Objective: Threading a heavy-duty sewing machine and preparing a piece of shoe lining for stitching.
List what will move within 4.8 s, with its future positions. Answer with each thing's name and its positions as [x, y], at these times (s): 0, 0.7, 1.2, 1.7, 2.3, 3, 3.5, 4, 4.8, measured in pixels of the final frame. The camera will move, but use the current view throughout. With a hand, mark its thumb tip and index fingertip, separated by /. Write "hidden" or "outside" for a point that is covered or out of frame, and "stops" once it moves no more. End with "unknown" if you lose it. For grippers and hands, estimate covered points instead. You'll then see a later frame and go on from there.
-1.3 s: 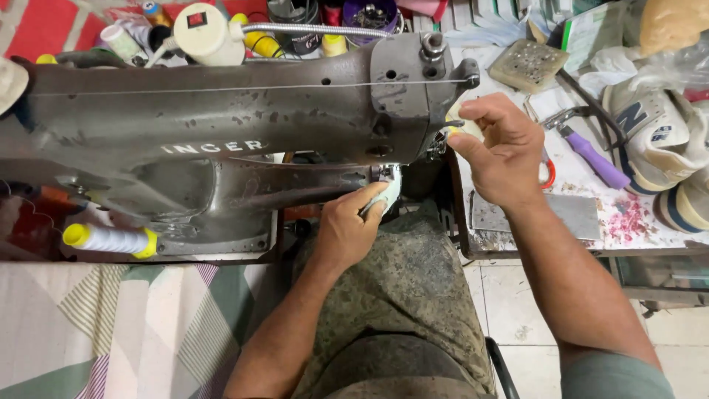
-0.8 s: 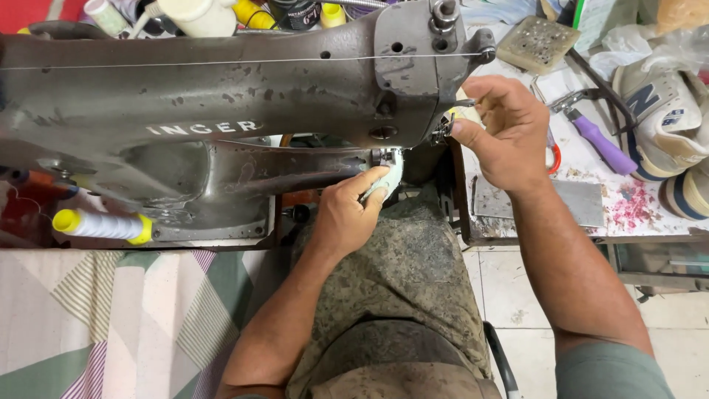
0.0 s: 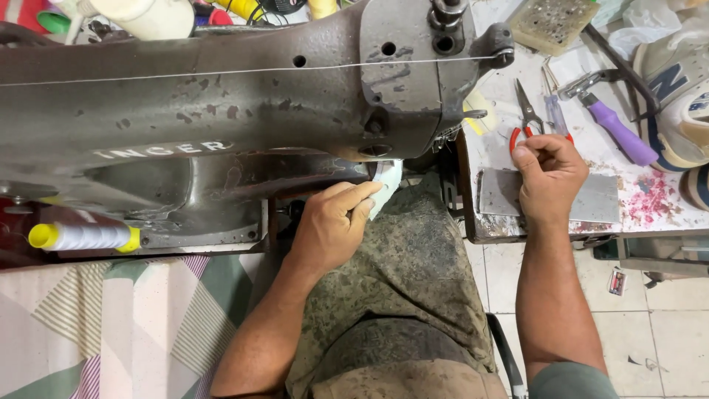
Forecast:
white shoe lining piece: [385, 186] [381, 190] [386, 185] [387, 185] [386, 183] [387, 179] [389, 178] stops
left hand: [367, 201]/[378, 182] [347, 247]/[340, 254] [374, 204]/[376, 194] [373, 202]/[377, 191] [373, 195]/[378, 183] [375, 190]/[379, 177] [378, 188]/[381, 174] [380, 182]/[382, 168] [387, 182]/[384, 168]
right hand: [520, 147]/[526, 144] [510, 151]/[515, 154] [508, 153]/[513, 154] [507, 152]/[511, 153] [501, 152]/[512, 151] stops

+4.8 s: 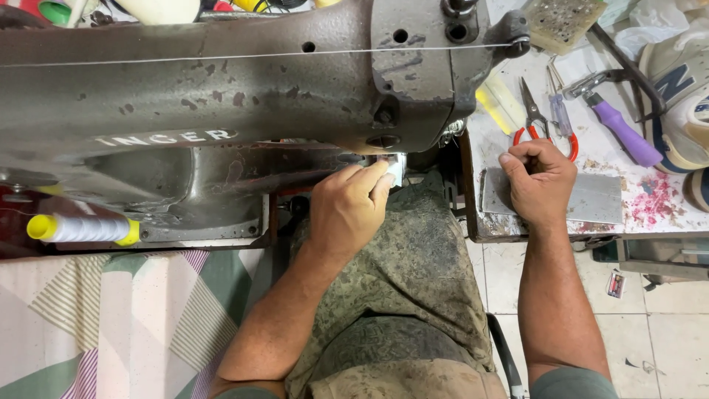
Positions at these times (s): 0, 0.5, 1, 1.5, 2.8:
left hand: [390, 178]/[387, 163] [389, 177]/[368, 160] [386, 174]/[367, 144] [388, 171]/[366, 139] [393, 165]/[380, 160]
right hand: [501, 153]/[512, 151] [501, 154]/[511, 152] [500, 155]/[509, 154] [499, 154]/[508, 154] [516, 152]/[518, 153]

